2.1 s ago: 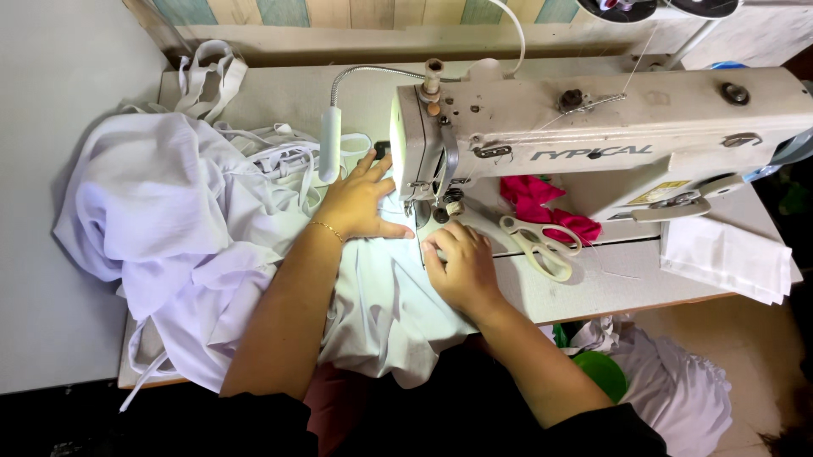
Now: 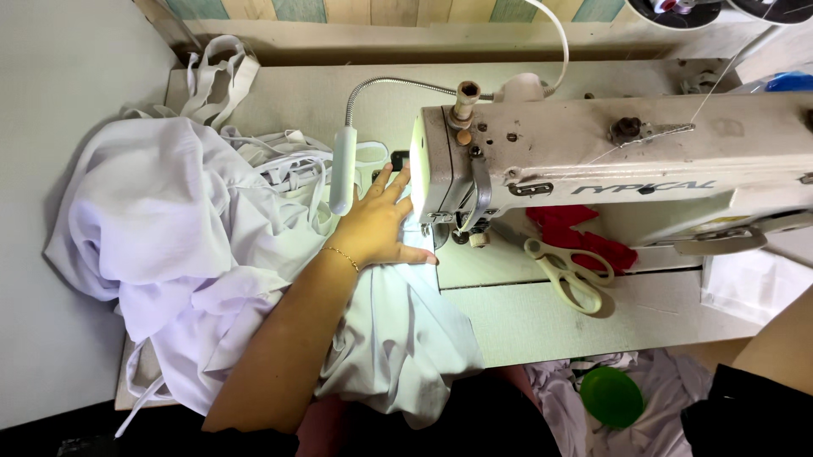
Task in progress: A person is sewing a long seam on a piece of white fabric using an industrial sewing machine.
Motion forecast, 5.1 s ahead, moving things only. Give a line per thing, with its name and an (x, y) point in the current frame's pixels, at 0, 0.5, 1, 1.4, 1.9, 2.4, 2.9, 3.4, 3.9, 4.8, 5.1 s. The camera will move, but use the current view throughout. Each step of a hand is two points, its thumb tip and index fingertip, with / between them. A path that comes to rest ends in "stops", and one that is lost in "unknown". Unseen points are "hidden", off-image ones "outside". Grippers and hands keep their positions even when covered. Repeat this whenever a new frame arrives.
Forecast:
white fabric garment: (273, 273) (271, 272) (273, 267) (284, 262) (288, 256) (286, 257) (280, 258) (286, 255) (279, 257) (283, 264) (283, 264)
left hand: (433, 261)/(414, 205) (436, 260)/(417, 199) (433, 256)/(423, 192) (435, 262)/(405, 222) (433, 262)/(421, 184) (435, 262)/(422, 186) (435, 262)/(421, 185) (435, 263)/(413, 200) (435, 263)/(411, 209) (435, 262)/(407, 213) (428, 252)/(394, 173)

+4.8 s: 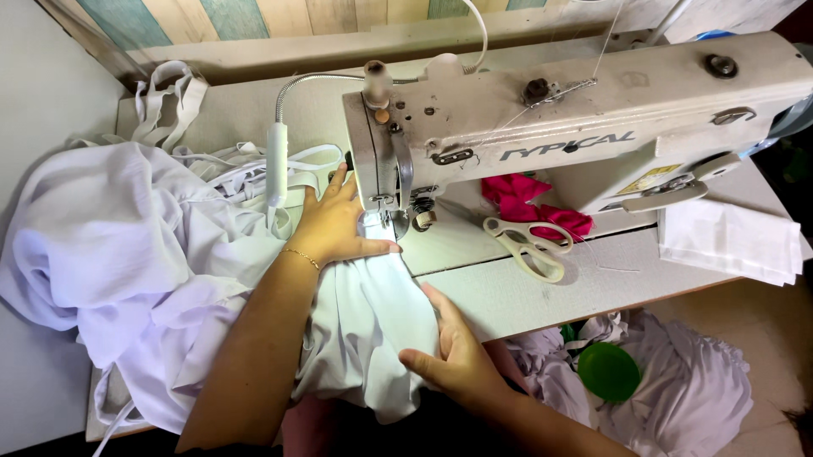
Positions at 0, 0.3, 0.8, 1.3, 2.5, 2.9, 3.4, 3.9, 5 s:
white fabric garment: (241, 273) (239, 272) (233, 291) (255, 291) (261, 270) (258, 288) (245, 291) stops
left hand: (398, 253)/(367, 211) (388, 244)/(346, 171) (408, 309)/(406, 308) (433, 358)/(388, 364) (297, 299)/(295, 292) (274, 219)/(253, 209) (412, 355)/(375, 372) (439, 413)/(414, 411) (380, 323)/(383, 269)
right hand: (402, 353)/(429, 279) (388, 417)/(400, 422) (377, 432)/(386, 422) (383, 449)/(379, 444) (445, 307)/(439, 289) outside outside/(369, 454) (430, 358)/(439, 361) (421, 382)/(421, 333)

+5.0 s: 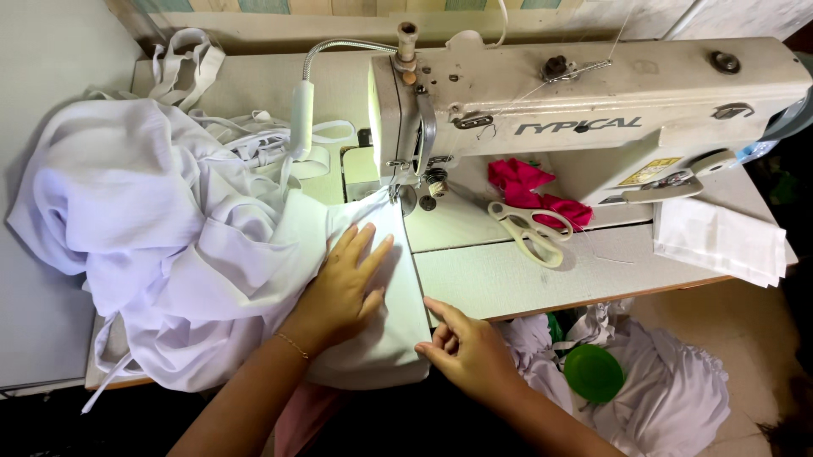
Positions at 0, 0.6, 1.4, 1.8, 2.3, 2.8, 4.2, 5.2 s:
white fabric garment: (254, 254) (255, 255) (253, 250) (253, 251) (252, 252) (254, 255) (259, 282) (260, 283)
left hand: (383, 292)/(390, 240) (377, 287)/(401, 269) (400, 305)/(415, 281) (393, 305)/(409, 283) (393, 310)/(409, 290) (393, 313)/(408, 297) (366, 289)/(379, 281) outside
right hand: (419, 350)/(422, 305) (417, 354)/(416, 311) (420, 351)/(417, 308) (417, 343)/(409, 320) (421, 357)/(410, 325) (426, 345)/(429, 329) outside (442, 378)/(460, 378)

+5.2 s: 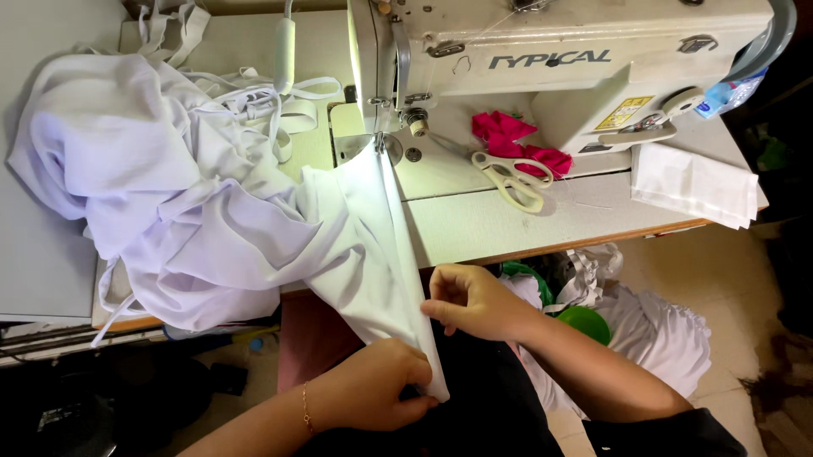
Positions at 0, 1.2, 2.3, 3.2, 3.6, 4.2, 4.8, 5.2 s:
white fabric garment: (248, 216) (253, 205) (248, 207) (244, 197) stops
left hand: (433, 399)/(403, 398) (360, 235)/(393, 210) (418, 314)/(423, 302) (394, 271)/(402, 233) (390, 261)/(401, 224) (387, 234)/(396, 196) (382, 224)/(390, 189) (378, 204)/(386, 171)
right hand: (423, 303)/(440, 304) (431, 338)/(437, 321) (431, 340)/(421, 335) (411, 285)/(399, 280) (406, 277)/(398, 267) (400, 252)/(390, 238) (399, 223)/(394, 223) (399, 206)/(395, 208)

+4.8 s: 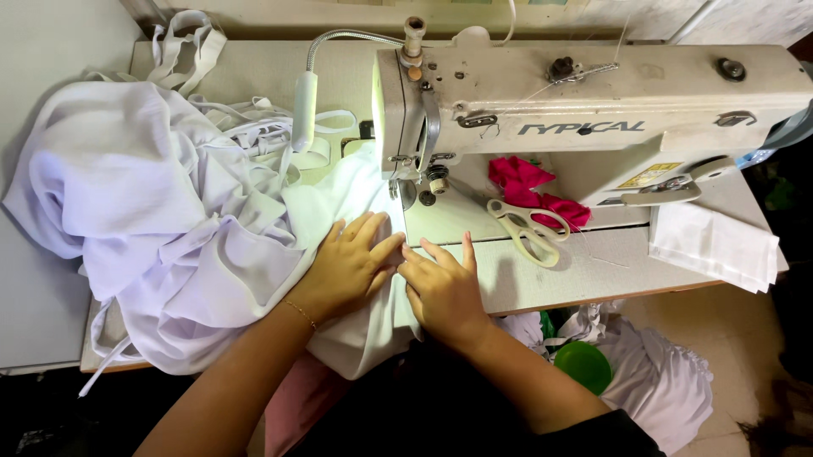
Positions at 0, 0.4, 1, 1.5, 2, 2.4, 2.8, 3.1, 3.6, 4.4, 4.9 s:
white fabric garment: (248, 239) (251, 234) (241, 202) (280, 246) (260, 239) (245, 239) (258, 245) (254, 240) (251, 245) stops
left hand: (390, 272)/(401, 235) (387, 249)/(397, 215) (309, 226)/(312, 222) (282, 184)/(280, 168) (394, 263)/(356, 278) (346, 247)/(337, 227) (420, 316)/(373, 328) (406, 297)/(376, 308) (430, 367)/(424, 355) (428, 316)/(383, 321) (408, 381)/(395, 381)
right hand: (409, 275)/(404, 275) (409, 256)/(405, 257) (458, 223)/(453, 226) (404, 316)/(383, 318) (355, 379)/(345, 340) (411, 354)/(398, 377) (375, 388)/(379, 388) (368, 439)/(335, 383) (428, 319)/(438, 322) (376, 400)/(389, 389) (466, 350)/(436, 357)

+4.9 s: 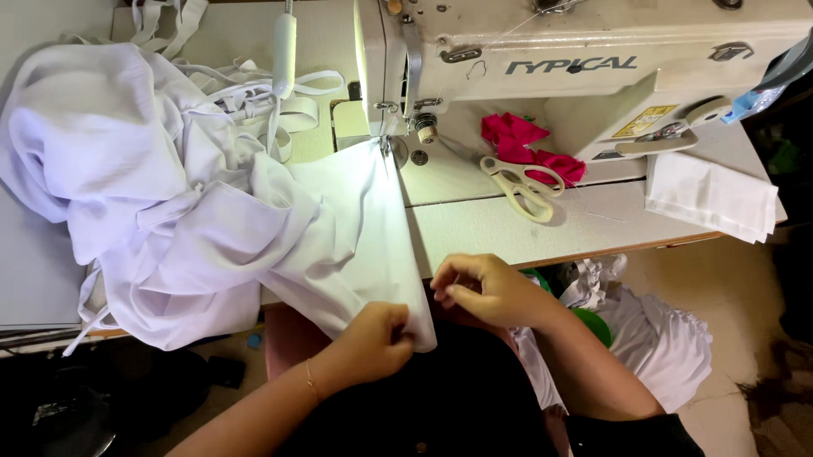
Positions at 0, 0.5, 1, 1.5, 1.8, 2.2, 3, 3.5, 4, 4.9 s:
white fabric garment: (241, 209) (249, 210) (241, 210) (238, 213) (238, 210) (239, 210) (285, 239) (240, 229) stops
left hand: (406, 336)/(393, 336) (424, 391)/(424, 391) (437, 277)/(427, 275) (382, 256)/(390, 216) (380, 260)/(401, 231) (400, 286)/(400, 269) (309, 179)/(285, 190) (396, 329)/(370, 333) (400, 333)/(409, 308) (432, 401)/(443, 403)
right hand: (461, 301)/(432, 310) (417, 315)/(433, 308) (430, 299)/(440, 298) (419, 307)/(432, 292) (428, 317)/(429, 298) (433, 301)/(426, 279) (406, 455)/(382, 428) (374, 384)/(366, 347) (395, 383)/(376, 381) (422, 348)/(445, 338)

